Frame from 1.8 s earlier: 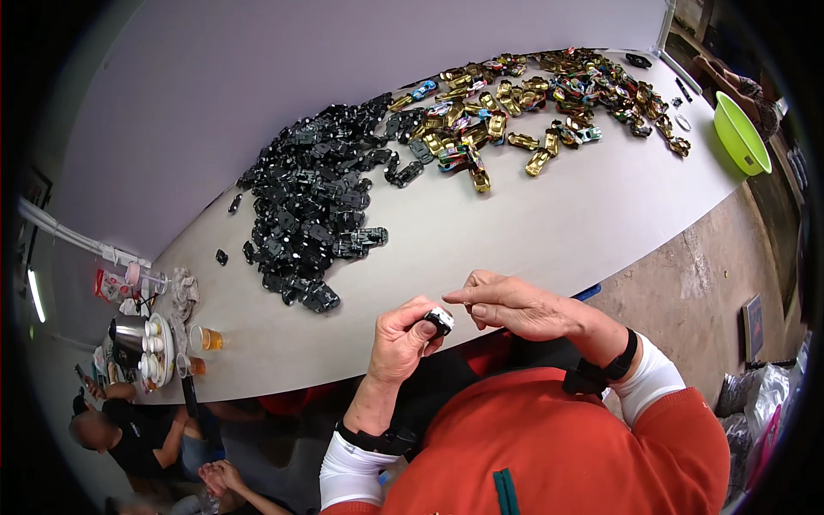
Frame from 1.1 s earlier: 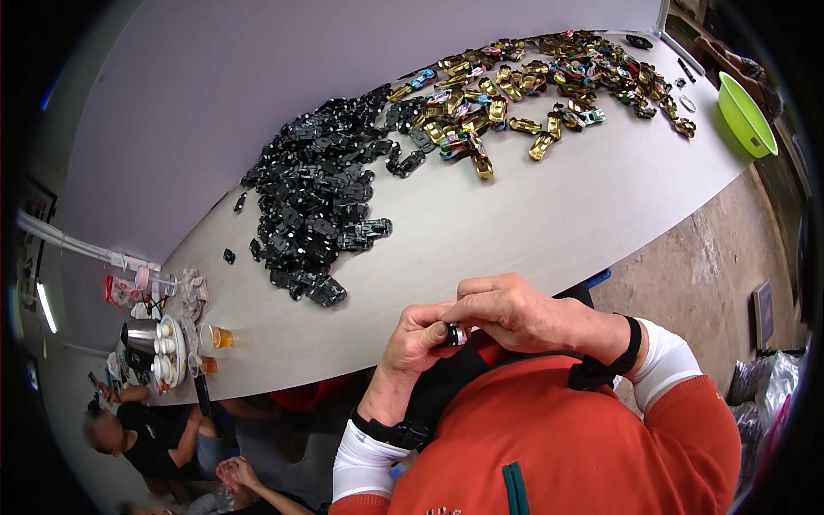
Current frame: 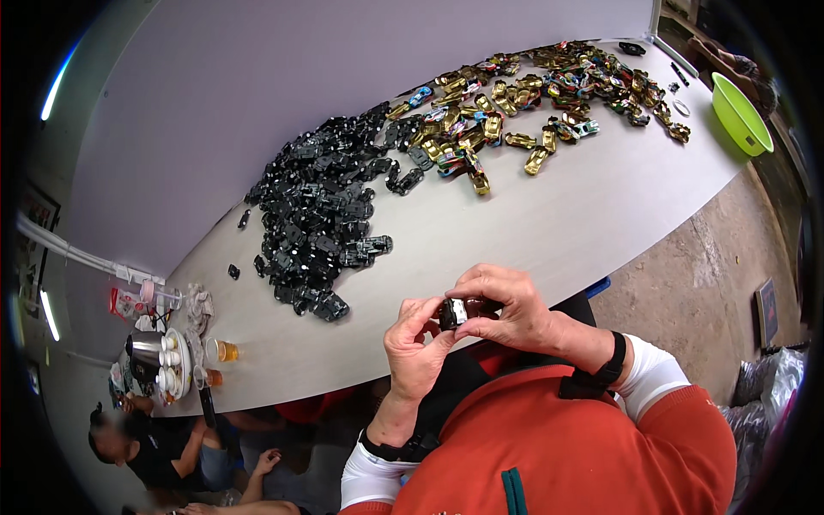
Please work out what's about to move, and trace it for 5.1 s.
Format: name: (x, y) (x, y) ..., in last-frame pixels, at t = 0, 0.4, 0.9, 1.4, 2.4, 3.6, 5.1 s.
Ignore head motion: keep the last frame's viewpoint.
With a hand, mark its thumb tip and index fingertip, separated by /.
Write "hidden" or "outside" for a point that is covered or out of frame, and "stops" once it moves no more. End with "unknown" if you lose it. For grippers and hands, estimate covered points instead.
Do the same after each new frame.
black and white toy car: (453, 314) (444, 315) (428, 307) (444, 323) (458, 343) (431, 320) (433, 311)
small metal hand tool: hidden (489, 309) hidden hidden hidden hidden (475, 300)
left hand: (460, 329)/(444, 295) (450, 331)/(436, 298) (416, 314)/(415, 285) (432, 333)/(443, 302) (436, 346)/(470, 326) (433, 343)/(422, 298) (426, 327)/(408, 284)
right hand: (458, 327)/(452, 294) (462, 321)/(461, 292) (454, 322)/(449, 293) (456, 322)/(451, 305) (481, 317)/(460, 307) (446, 338)/(451, 307) (464, 308)/(455, 284)

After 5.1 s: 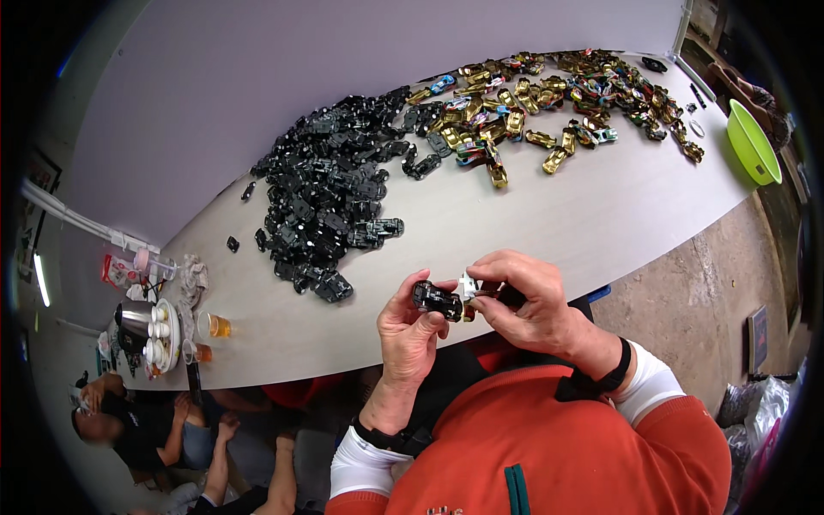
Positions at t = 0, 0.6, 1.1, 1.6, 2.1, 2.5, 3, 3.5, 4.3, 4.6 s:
black and white toy car: (448, 299) (450, 302) (449, 299) (447, 305) (450, 307) (452, 299) (453, 303) (452, 299) (465, 316) (464, 316)
small metal hand tool: (493, 291) hidden hidden hidden hidden hidden hidden (475, 280) (487, 310) (484, 308)
left hand: (439, 315)/(422, 269) (454, 318)/(449, 278) (443, 316)/(433, 270) (448, 324)/(434, 279) (458, 324)/(443, 284) (459, 309)/(448, 284) (454, 307)/(455, 296) (448, 292)/(456, 291) (470, 315)/(469, 310) (469, 314)/(469, 310)
right hand: (480, 298)/(476, 272) (470, 301)/(460, 281) (465, 308)/(461, 282) (461, 313)/(453, 290) (465, 311)/(450, 290) (461, 310)/(462, 274) (466, 302)/(466, 275) (481, 286)/(469, 274) (491, 316)/(478, 314) (485, 312)/(475, 312)

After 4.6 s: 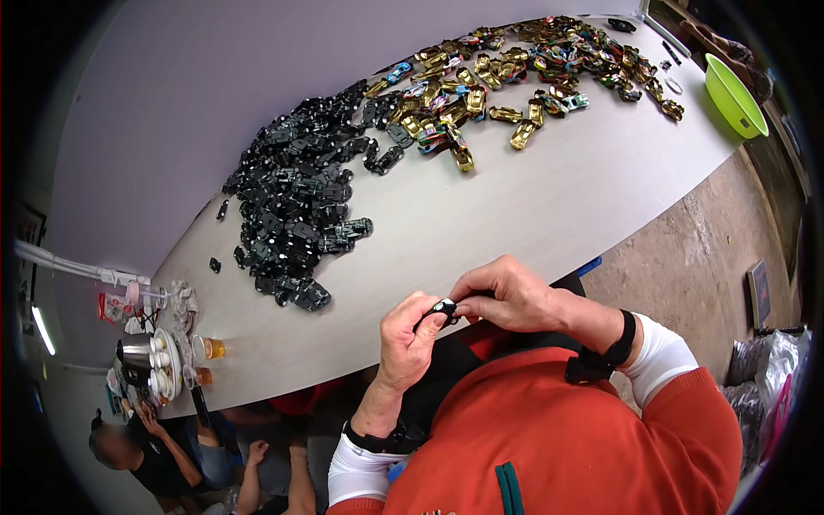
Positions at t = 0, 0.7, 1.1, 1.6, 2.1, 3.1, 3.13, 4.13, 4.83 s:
black and white toy car: (440, 312) (444, 305) (443, 304) (440, 281) (401, 255) (430, 307) (431, 308) (442, 301) (477, 360)
small metal hand tool: (460, 301) (458, 294) (457, 292) (448, 276) (440, 261) hidden hidden hidden (477, 254)
left hand: (446, 310)/(446, 305) (442, 301)/(450, 301) (441, 299)/(446, 300) (442, 280)/(441, 277) (392, 249)/(400, 245) (436, 306)/(443, 297) (436, 307)/(443, 296) (444, 300)/(450, 297) (469, 356)/(481, 346)
right hand: (461, 306)/(452, 306) (458, 292)/(455, 301) (458, 293)/(455, 303) (454, 285)/(462, 281) (443, 255)/(444, 261) (448, 299)/(447, 300) (448, 299)/(448, 300) (452, 292)/(455, 297) (477, 246)/(471, 252)

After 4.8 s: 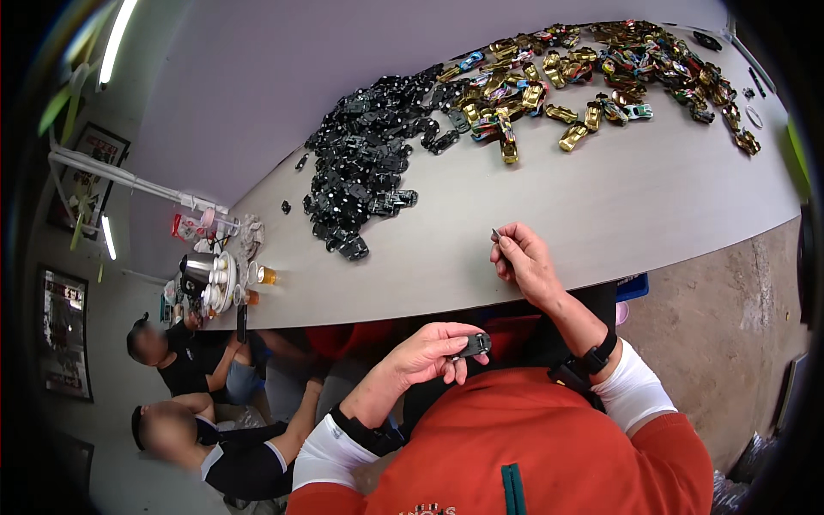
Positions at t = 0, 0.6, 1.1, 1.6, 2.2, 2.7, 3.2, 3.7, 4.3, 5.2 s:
clear plastic cup of tea: (264, 274) (264, 274) (264, 274) (276, 272) (274, 269) (180, 366) hidden hidden (314, 302) (299, 227)
small metal hand tool: (500, 245) (515, 241) (522, 237) (539, 241) (528, 240) (514, 239) (511, 243) (512, 245) (516, 245) (526, 243)
left hand: (464, 338)/(484, 334) (457, 367)/(456, 340) (299, 281)/(281, 296) (289, 263)/(273, 275) (310, 266)/(282, 254) (307, 413)/(243, 292) outside outside (369, 325)/(339, 272) (316, 217)/(301, 226)
right hand: (500, 238)/(494, 241) (515, 235)/(512, 234) (520, 234)/(515, 225) (537, 239)/(534, 227) (527, 242)/(520, 233) (514, 243)/(506, 234) (509, 243)/(502, 234) (511, 246)/(503, 236) (519, 245)/(510, 233) (528, 238)/(522, 231)

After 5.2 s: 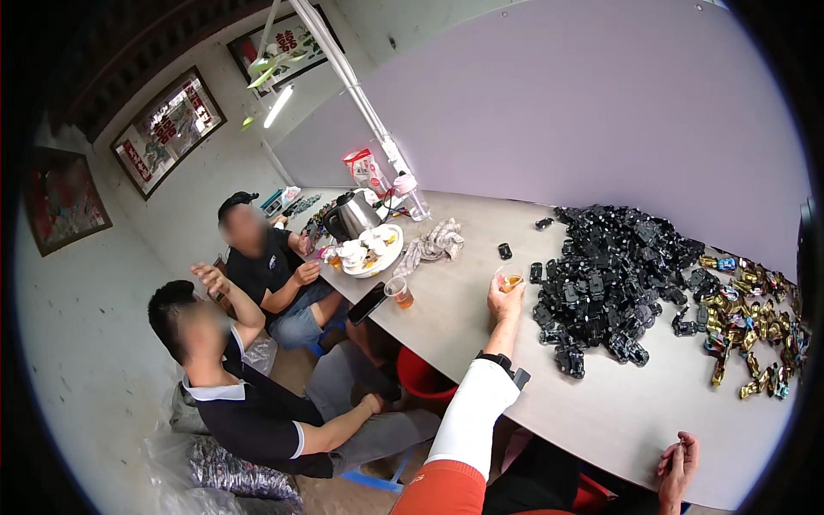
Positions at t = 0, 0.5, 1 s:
left hand: (524, 282)/(499, 274) (515, 340)/(504, 329) (503, 331)/(497, 323)
right hand: (682, 444)/(681, 435) (678, 447)/(677, 435) (584, 316)/(572, 309)

